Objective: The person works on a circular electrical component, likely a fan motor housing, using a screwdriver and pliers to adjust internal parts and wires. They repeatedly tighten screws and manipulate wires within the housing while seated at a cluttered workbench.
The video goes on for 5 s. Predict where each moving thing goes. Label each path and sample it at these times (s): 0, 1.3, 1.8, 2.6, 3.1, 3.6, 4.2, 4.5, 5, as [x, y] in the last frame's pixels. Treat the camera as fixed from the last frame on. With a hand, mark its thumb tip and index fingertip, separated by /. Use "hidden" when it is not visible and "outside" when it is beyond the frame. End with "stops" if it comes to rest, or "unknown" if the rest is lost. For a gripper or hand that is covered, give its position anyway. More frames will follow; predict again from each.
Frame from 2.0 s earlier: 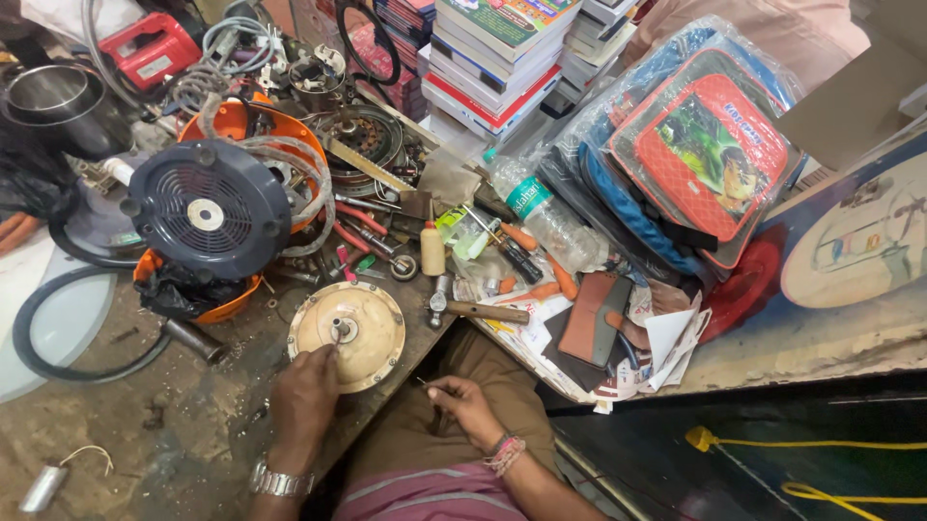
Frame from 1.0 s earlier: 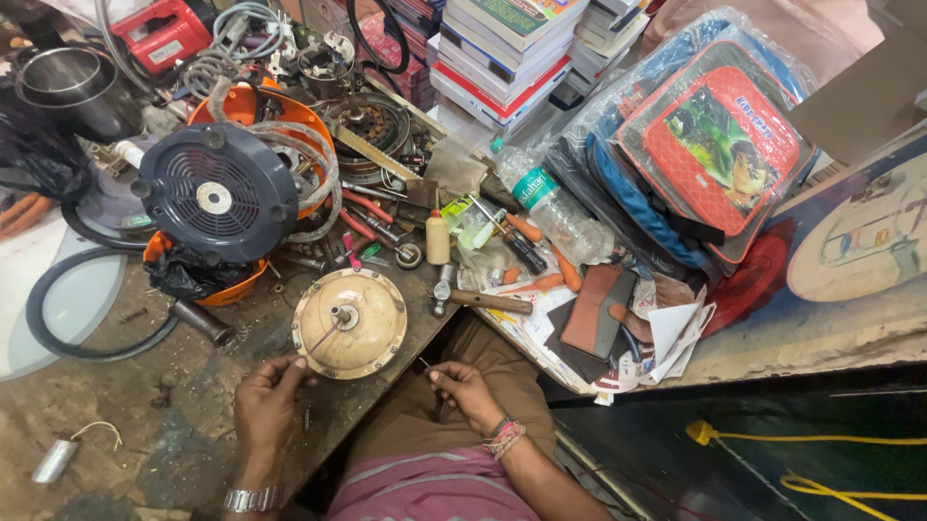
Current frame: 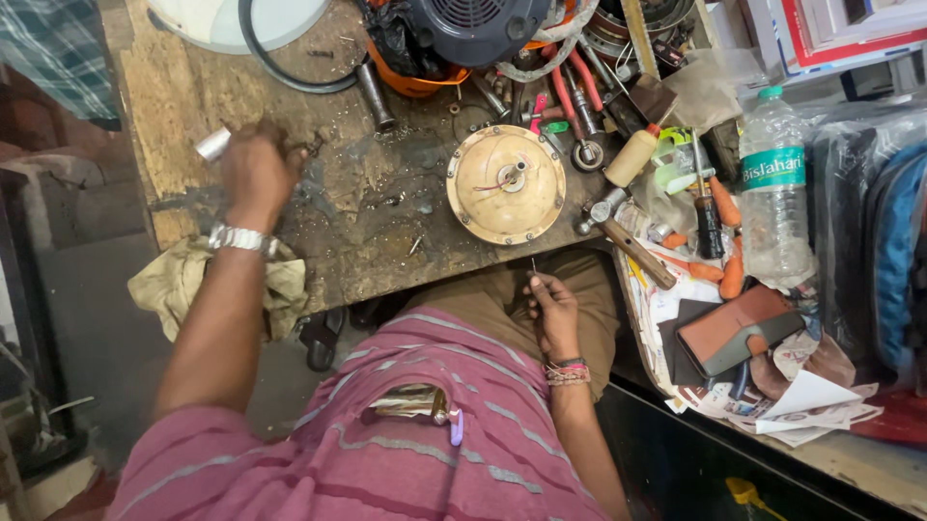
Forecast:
small green-handled screwdriver: [535, 275] [515, 276] [521, 259] [523, 217] [521, 217] [520, 233] [525, 176] stops
small metal ring clamp: [310, 146] hidden hidden [484, 195] [486, 193] [488, 222] [461, 241] [461, 241] [476, 235]
left hand: [299, 153]/[284, 137] [310, 183]/[311, 174] [321, 182]/[314, 178] [481, 208]/[478, 199] [482, 206]/[480, 199] [480, 220]/[483, 199] [435, 241]/[434, 221] [444, 246]/[443, 225] [473, 243]/[470, 224]
right hand: [535, 282]/[530, 277] [493, 271]/[488, 269] [496, 253]/[492, 252] [500, 210]/[500, 206] [498, 209]/[498, 203] [498, 233]/[496, 218] [523, 183]/[518, 156] [508, 176]/[524, 161] [512, 174]/[538, 167]

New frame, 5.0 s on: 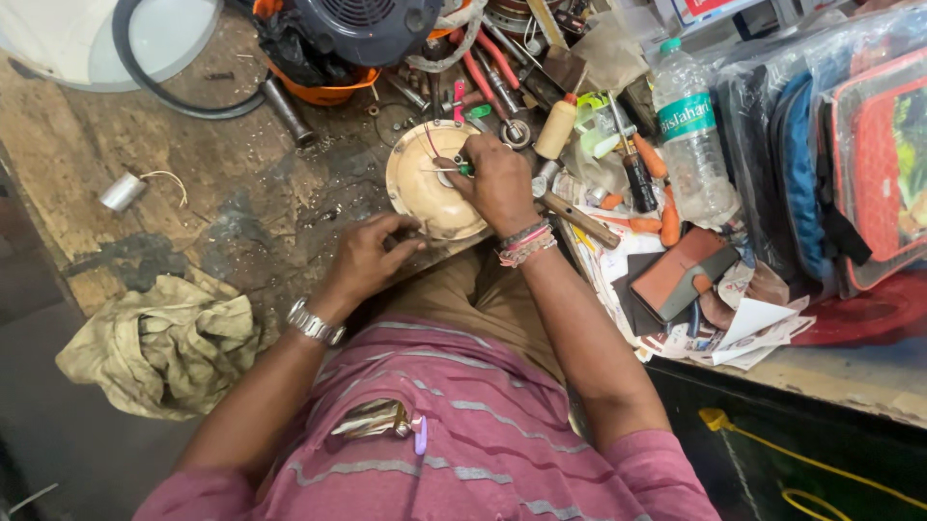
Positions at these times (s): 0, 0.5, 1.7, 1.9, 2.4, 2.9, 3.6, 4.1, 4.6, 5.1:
round cream fan motor housing: [439, 179] [443, 172] [443, 172] [443, 172] [445, 175] [459, 171] [456, 171] [456, 170] [460, 178] [463, 178]
small green-handled screwdriver: [458, 169] [497, 182] [482, 188] [479, 188] [481, 186] [496, 208] [489, 203] [485, 201] [489, 199] [495, 208]
small metal ring clamp: [420, 236] [458, 177] [448, 175] [445, 172] [449, 168] [462, 166] [461, 165] [461, 164] [465, 171] [467, 173]
left hand: [420, 244]/[414, 225] [462, 190]/[453, 176] [441, 187]/[433, 167] [440, 184]/[430, 165] [440, 181]/[441, 152] [461, 178]/[454, 151] [456, 175]/[452, 151] [458, 176]/[451, 150] [463, 184]/[459, 155] [467, 183]/[460, 153]
right hand: [446, 169]/[469, 157] [476, 189]/[485, 170] [456, 182]/[472, 167] [455, 185]/[470, 169] [457, 179]/[476, 167] [490, 210]/[496, 192] [483, 209]/[489, 189] [483, 208]/[486, 191] [492, 199]/[496, 200] [486, 207]/[498, 200]

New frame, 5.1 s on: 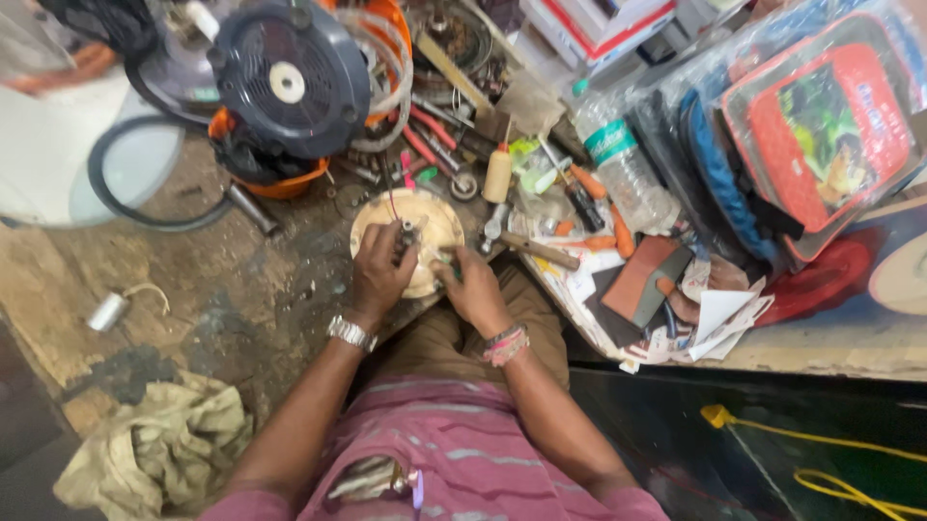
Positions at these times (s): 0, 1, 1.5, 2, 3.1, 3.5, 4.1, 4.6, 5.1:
small green-handled screwdriver: [448, 260] [437, 254] [438, 258] [442, 263] [433, 256] [433, 259] [426, 257] stops
right hand: [438, 261]/[449, 252] [441, 250]/[442, 251] [431, 264]/[439, 247] [443, 258]/[445, 250] [435, 251]/[434, 253] [432, 258]/[440, 253] [433, 247]/[433, 256] stops

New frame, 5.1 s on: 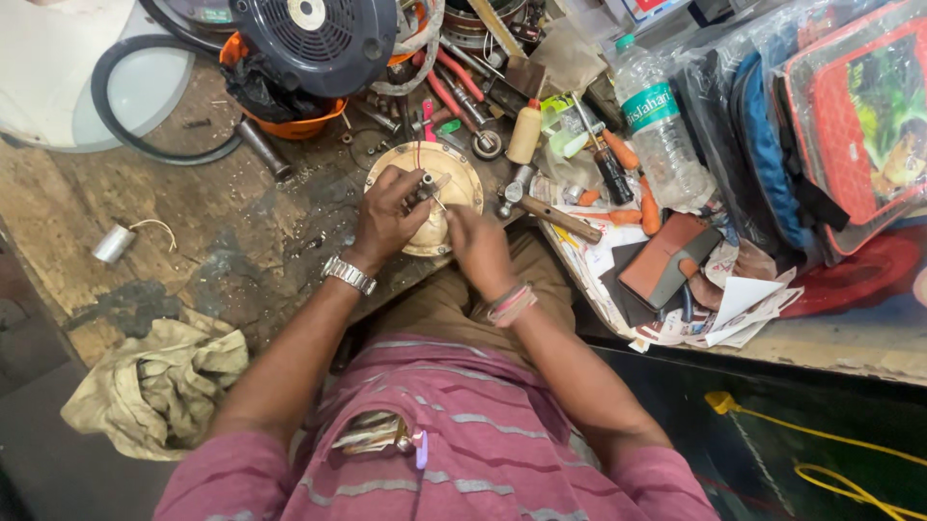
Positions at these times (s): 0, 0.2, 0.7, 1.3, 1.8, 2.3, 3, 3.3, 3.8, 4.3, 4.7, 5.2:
small green-handled screwdriver: [446, 211] [450, 225] [456, 229] [459, 218] [465, 227] [453, 264] [465, 294] [457, 274] [468, 241] [458, 231] [448, 230] [463, 238]
silver cylindrical capacitor with wires: [113, 243] [113, 243] [113, 243] [113, 243] [113, 243] [113, 243] [149, 225] [413, 252] [433, 219] [426, 209] [418, 211] [414, 213]
left hand: [428, 203]/[422, 173] [429, 204]/[421, 174] [429, 204]/[423, 175] [429, 203]/[422, 173] [429, 203]/[424, 172] [345, 182]/[334, 146] [164, 240]/[140, 223] [403, 270]/[413, 239] [419, 237]/[402, 198] [415, 233]/[409, 195] [412, 222]/[406, 194] [427, 228]/[409, 183]
right hand: [453, 207]/[453, 214] [444, 217]/[454, 211] [448, 213]/[451, 209] [452, 211]/[451, 204] [454, 206]/[445, 208] [454, 271]/[447, 264] [440, 297]/[446, 289] [429, 273]/[435, 239] [443, 233]/[455, 212] [430, 222]/[436, 220] [425, 228]/[442, 215] [436, 239]/[444, 223]

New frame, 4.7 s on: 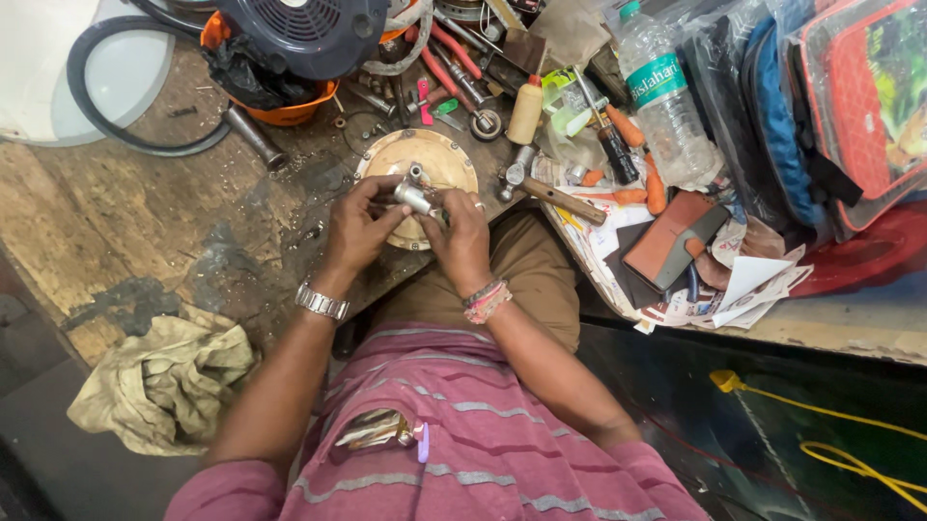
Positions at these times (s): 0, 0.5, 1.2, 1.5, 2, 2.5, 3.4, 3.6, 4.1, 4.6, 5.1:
small green-handled screwdriver: [445, 217] [460, 225] [451, 253] [451, 253] [426, 214] [451, 224] [447, 225] [469, 242] [472, 245] [469, 249] [467, 236]
silver cylindrical capacitor with wires: [413, 198] [407, 200] [389, 180] stops
left hand: [407, 209]/[401, 180] [423, 216]/[403, 169] [415, 253]/[411, 235] [405, 260]/[413, 243] [383, 227]/[387, 220] [424, 221]/[421, 212] [425, 227]/[429, 213] [422, 234]/[429, 219] stops
right hand: [421, 216]/[438, 201] [433, 226]/[441, 210] [443, 259]/[439, 243] [436, 256]/[430, 237] [409, 230]/[418, 215] [441, 230]/[441, 215] [449, 232]/[447, 214] [443, 225]/[446, 222] [442, 222]/[443, 220] [444, 215]/[444, 221] [441, 227]/[443, 228]

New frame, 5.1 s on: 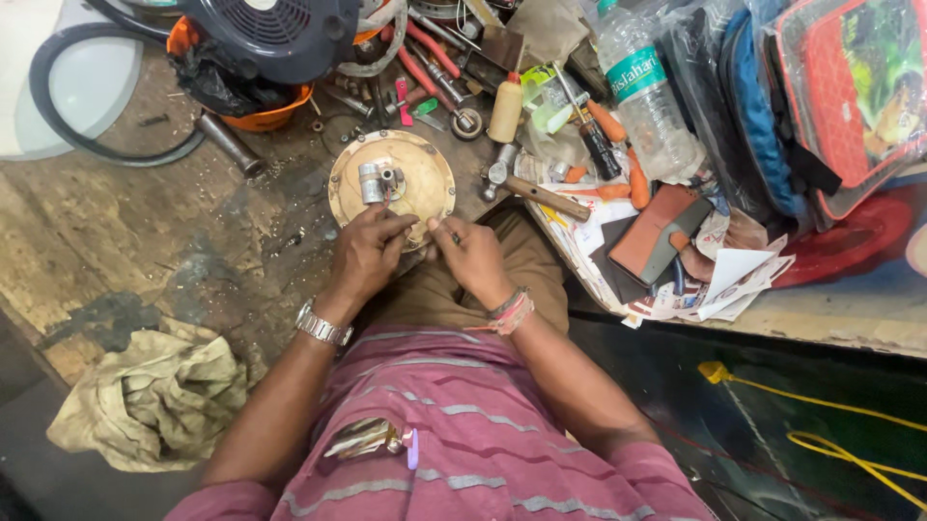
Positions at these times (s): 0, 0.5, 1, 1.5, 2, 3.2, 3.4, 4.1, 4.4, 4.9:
small green-handled screwdriver: [453, 236] [460, 220] [463, 225] [425, 202] [464, 184] [435, 237] [447, 222] [457, 200] [445, 200] [437, 196]
left hand: [402, 233]/[412, 217] [376, 224]/[371, 216] [382, 209]/[385, 195] [385, 183]/[389, 174] [377, 185]/[372, 181] [404, 183]/[403, 177] [405, 184]/[404, 176] [413, 196]/[406, 188] [411, 193]/[411, 185] [412, 195]/[411, 196]
right hand: [427, 228]/[429, 229] [438, 220]/[443, 211] [443, 229]/[455, 223] [402, 200]/[406, 188] [444, 189]/[439, 189] [422, 241]/[426, 229] [433, 226]/[440, 219] [439, 205]/[442, 193] [438, 205]/[425, 188] [429, 202]/[429, 189]

